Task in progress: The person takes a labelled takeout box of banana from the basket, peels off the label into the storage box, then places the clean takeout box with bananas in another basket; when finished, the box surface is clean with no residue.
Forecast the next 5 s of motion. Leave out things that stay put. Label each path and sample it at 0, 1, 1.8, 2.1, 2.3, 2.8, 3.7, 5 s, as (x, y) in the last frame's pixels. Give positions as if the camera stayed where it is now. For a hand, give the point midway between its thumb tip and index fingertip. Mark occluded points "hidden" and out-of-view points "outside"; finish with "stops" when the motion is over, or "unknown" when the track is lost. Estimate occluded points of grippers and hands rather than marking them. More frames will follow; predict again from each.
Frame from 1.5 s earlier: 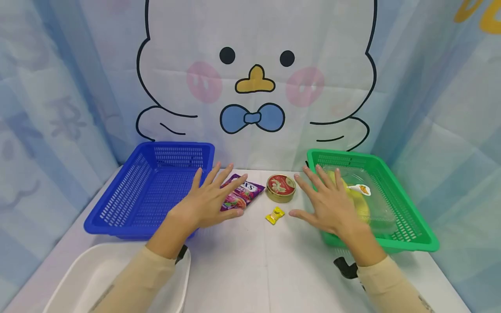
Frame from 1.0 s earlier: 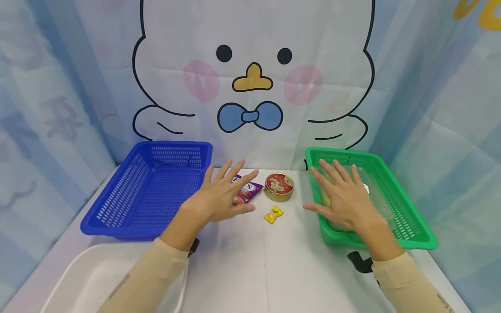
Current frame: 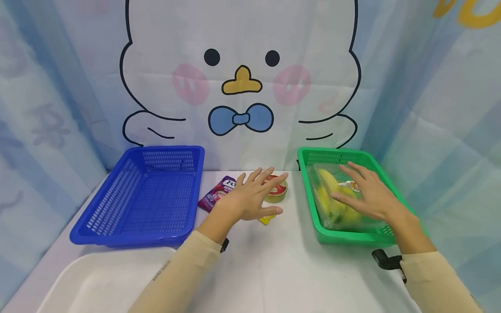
clear plastic takeout box of bananas: (343, 197) (343, 197) (343, 197) (343, 197) (343, 197) (348, 197) (349, 195) (363, 189)
white banana label sticker: (352, 186) (352, 186) (352, 186) (352, 186) (352, 186) (351, 187) (351, 184) (370, 173)
left hand: (286, 192) (317, 202) (319, 208) stops
right hand: (338, 180) (364, 182) (369, 188) (367, 191) (367, 191) (366, 193) (369, 189) (393, 180)

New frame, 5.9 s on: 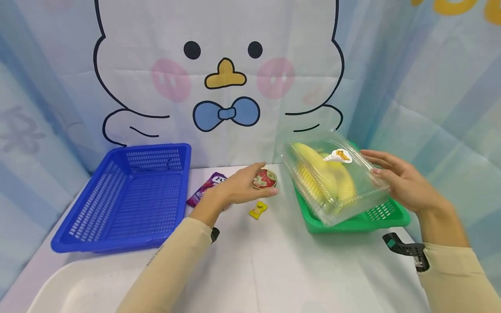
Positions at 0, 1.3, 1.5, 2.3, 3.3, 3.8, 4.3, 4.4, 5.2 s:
clear plastic takeout box of bananas: (333, 177) (280, 213) (275, 216) (249, 209) (233, 214) (232, 219) (237, 233) (239, 237) (237, 244)
white banana label sticker: (341, 156) (282, 184) (275, 187) (251, 181) (236, 188) (236, 195) (241, 212) (241, 217) (237, 227)
left hand: (273, 176) (247, 187) (243, 192) (220, 194) (206, 206) (209, 214) (214, 235) (213, 241) (208, 254)
right hand: (366, 162) (309, 176) (301, 178) (288, 165) (277, 201) (272, 221) (281, 232) (281, 236) (276, 243)

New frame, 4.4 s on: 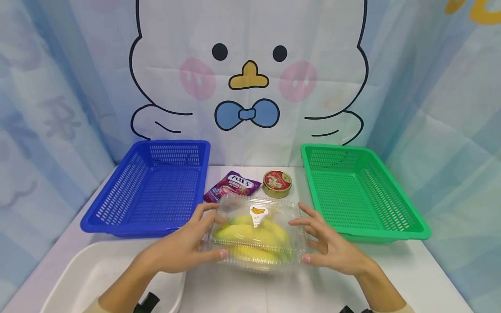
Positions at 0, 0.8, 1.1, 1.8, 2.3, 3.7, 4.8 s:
white banana label sticker: (258, 214) (254, 224) (254, 224) (254, 221) stops
left hand: (231, 235) (225, 247) (226, 246) (226, 243) (227, 243) (253, 223) (264, 230)
right hand: (296, 236) (291, 243) (291, 243) (290, 242) (288, 244) stops

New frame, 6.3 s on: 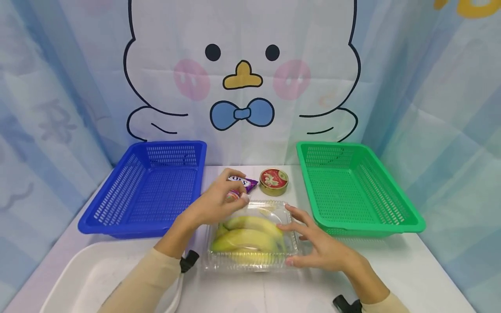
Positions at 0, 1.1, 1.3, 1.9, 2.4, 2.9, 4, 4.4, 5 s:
white banana label sticker: (237, 197) (179, 199) (167, 207) (150, 234) (125, 242) (99, 247) (129, 255) (133, 254) (132, 261)
left hand: (247, 200) (183, 208) (171, 217) (148, 243) (130, 250) (104, 254) (130, 261) (136, 258) (134, 266)

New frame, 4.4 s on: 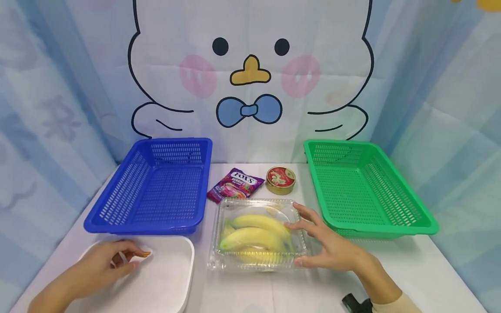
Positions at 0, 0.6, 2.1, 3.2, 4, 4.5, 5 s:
white banana label sticker: (141, 256) (139, 262) (140, 266) (141, 266) (142, 259) stops
left hand: (144, 259) (142, 267) (142, 273) (140, 276) (140, 260) (159, 247) (194, 222)

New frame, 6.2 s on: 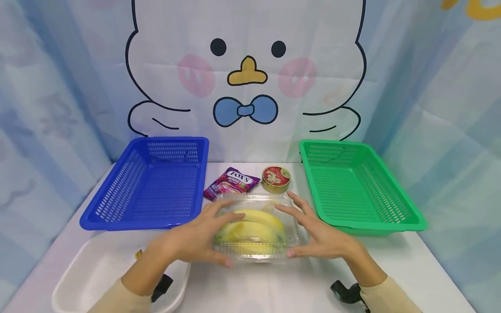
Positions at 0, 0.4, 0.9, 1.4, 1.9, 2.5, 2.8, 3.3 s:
clear plastic takeout box of bananas: (253, 228) (254, 228) (253, 228) (254, 227) (254, 228) (253, 218) (249, 204) (236, 185)
left hand: (242, 238) (241, 238) (237, 232) (234, 234) (229, 235) (223, 226) (224, 212) (213, 193)
right hand: (283, 228) (285, 232) (284, 231) (285, 230) (287, 228) (286, 220) (282, 207) (271, 187)

